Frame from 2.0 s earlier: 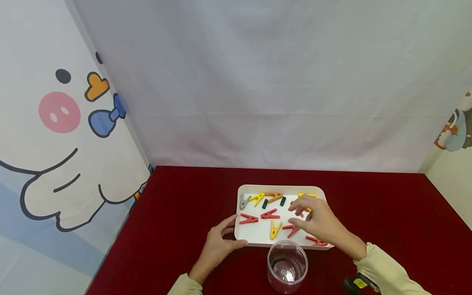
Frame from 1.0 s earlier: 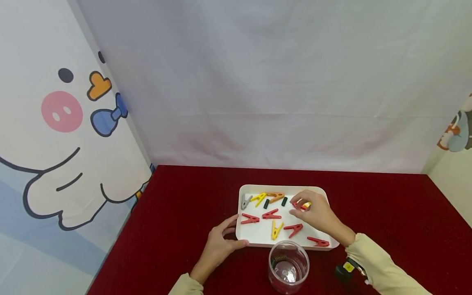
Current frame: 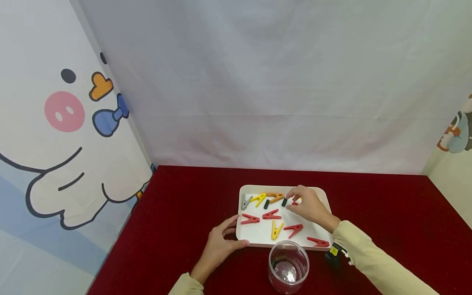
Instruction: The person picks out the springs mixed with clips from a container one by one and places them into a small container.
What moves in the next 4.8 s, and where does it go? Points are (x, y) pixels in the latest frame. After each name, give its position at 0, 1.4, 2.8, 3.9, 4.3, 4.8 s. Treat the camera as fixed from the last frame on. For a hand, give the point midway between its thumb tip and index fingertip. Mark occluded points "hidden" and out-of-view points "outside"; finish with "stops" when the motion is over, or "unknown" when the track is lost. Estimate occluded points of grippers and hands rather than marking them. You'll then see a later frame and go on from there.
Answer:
dark green spring: (285, 202) (286, 202) (293, 201) (297, 201) (298, 202) (298, 207)
right hand: (280, 200) (278, 201) (286, 198) (290, 200) (291, 201) (291, 204)

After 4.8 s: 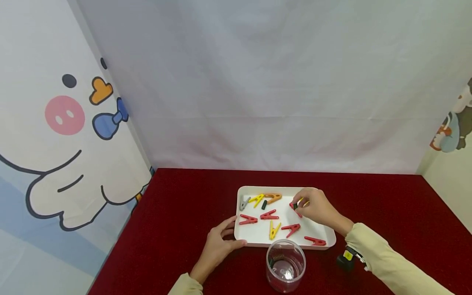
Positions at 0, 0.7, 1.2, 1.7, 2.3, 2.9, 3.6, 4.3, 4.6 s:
dark green spring: (295, 206) (297, 210) (297, 214) (298, 219) (299, 222) (297, 228) (294, 236) (291, 245) (291, 248)
right hand: (288, 204) (291, 208) (290, 211) (292, 216) (292, 220) (290, 225) (287, 232) (285, 240) (284, 245)

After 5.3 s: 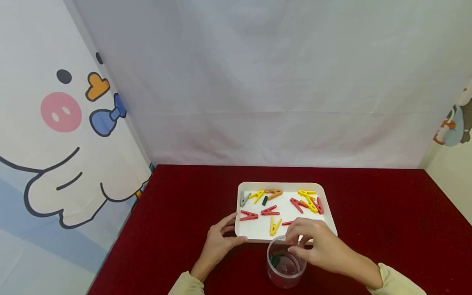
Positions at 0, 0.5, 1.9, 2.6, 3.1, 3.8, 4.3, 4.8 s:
right hand: (282, 241) (281, 228) (276, 215) (272, 210) (271, 207) (268, 203) (266, 201) (263, 201)

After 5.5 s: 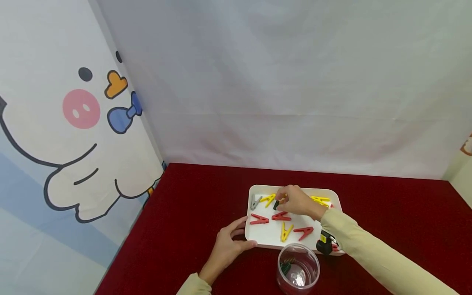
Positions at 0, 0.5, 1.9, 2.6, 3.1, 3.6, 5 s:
dark green spring: (277, 205) (276, 205) (278, 202) (283, 206) (286, 210) (290, 214) (296, 226)
right hand: (270, 202) (269, 204) (271, 201) (275, 204) (279, 207) (282, 211) (287, 223)

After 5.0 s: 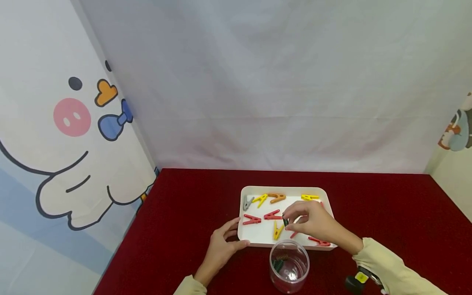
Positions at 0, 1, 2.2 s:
dark green spring: (285, 221) (293, 240) (295, 250)
right hand: (278, 219) (285, 236) (289, 247)

